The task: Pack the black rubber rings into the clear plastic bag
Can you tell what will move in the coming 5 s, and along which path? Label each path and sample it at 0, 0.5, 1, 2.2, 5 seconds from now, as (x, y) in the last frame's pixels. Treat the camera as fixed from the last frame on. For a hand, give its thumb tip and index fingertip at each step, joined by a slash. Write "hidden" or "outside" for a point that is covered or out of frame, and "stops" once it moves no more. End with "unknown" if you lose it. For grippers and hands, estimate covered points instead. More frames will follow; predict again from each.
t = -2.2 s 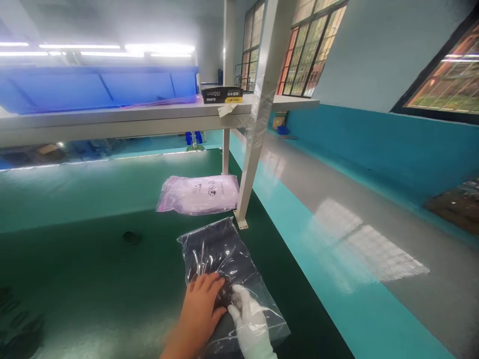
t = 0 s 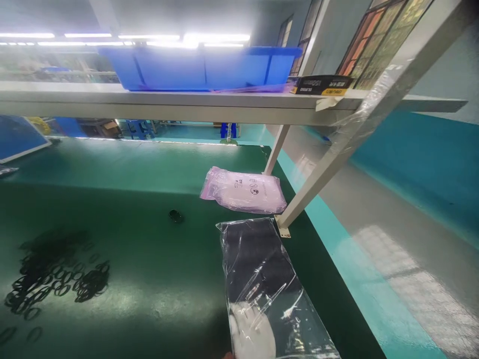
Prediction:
right hand: (236, 317)/(232, 304) (234, 318)/(228, 305) (237, 325)/(230, 296) (231, 318)/(229, 293) unknown

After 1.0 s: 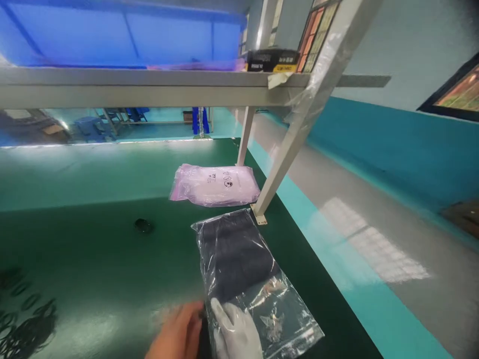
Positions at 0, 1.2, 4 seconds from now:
left hand: (207, 310)/(210, 302) (214, 276)/(206, 284) (207, 272)/(204, 273)

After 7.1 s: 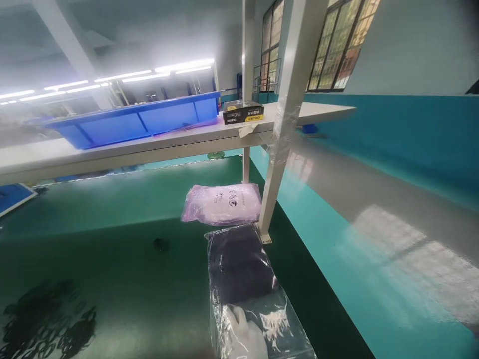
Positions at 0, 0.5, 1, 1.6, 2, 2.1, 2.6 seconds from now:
right hand: (235, 332)/(224, 308) (239, 325)/(231, 308) (240, 325)/(227, 299) (240, 323)/(234, 294) (244, 322)/(241, 294) (243, 320)/(243, 293) unknown

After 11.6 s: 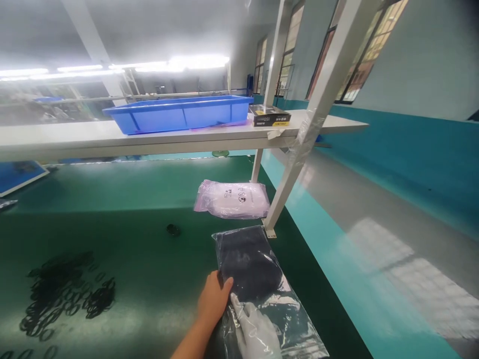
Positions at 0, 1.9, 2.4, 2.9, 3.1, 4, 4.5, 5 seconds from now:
right hand: (246, 325)/(233, 294) (254, 323)/(244, 298) unknown

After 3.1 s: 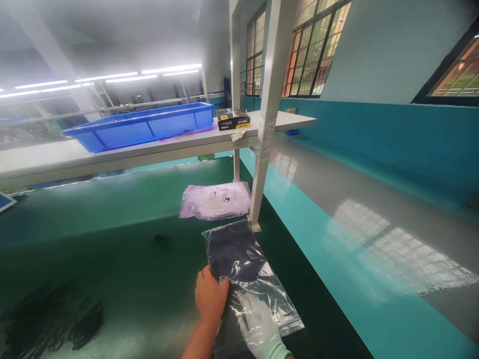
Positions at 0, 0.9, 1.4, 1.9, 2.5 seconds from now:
left hand: (222, 277)/(210, 267) (211, 282)/(201, 273) (216, 278)/(205, 269) (221, 276)/(211, 264) (228, 274)/(221, 260)

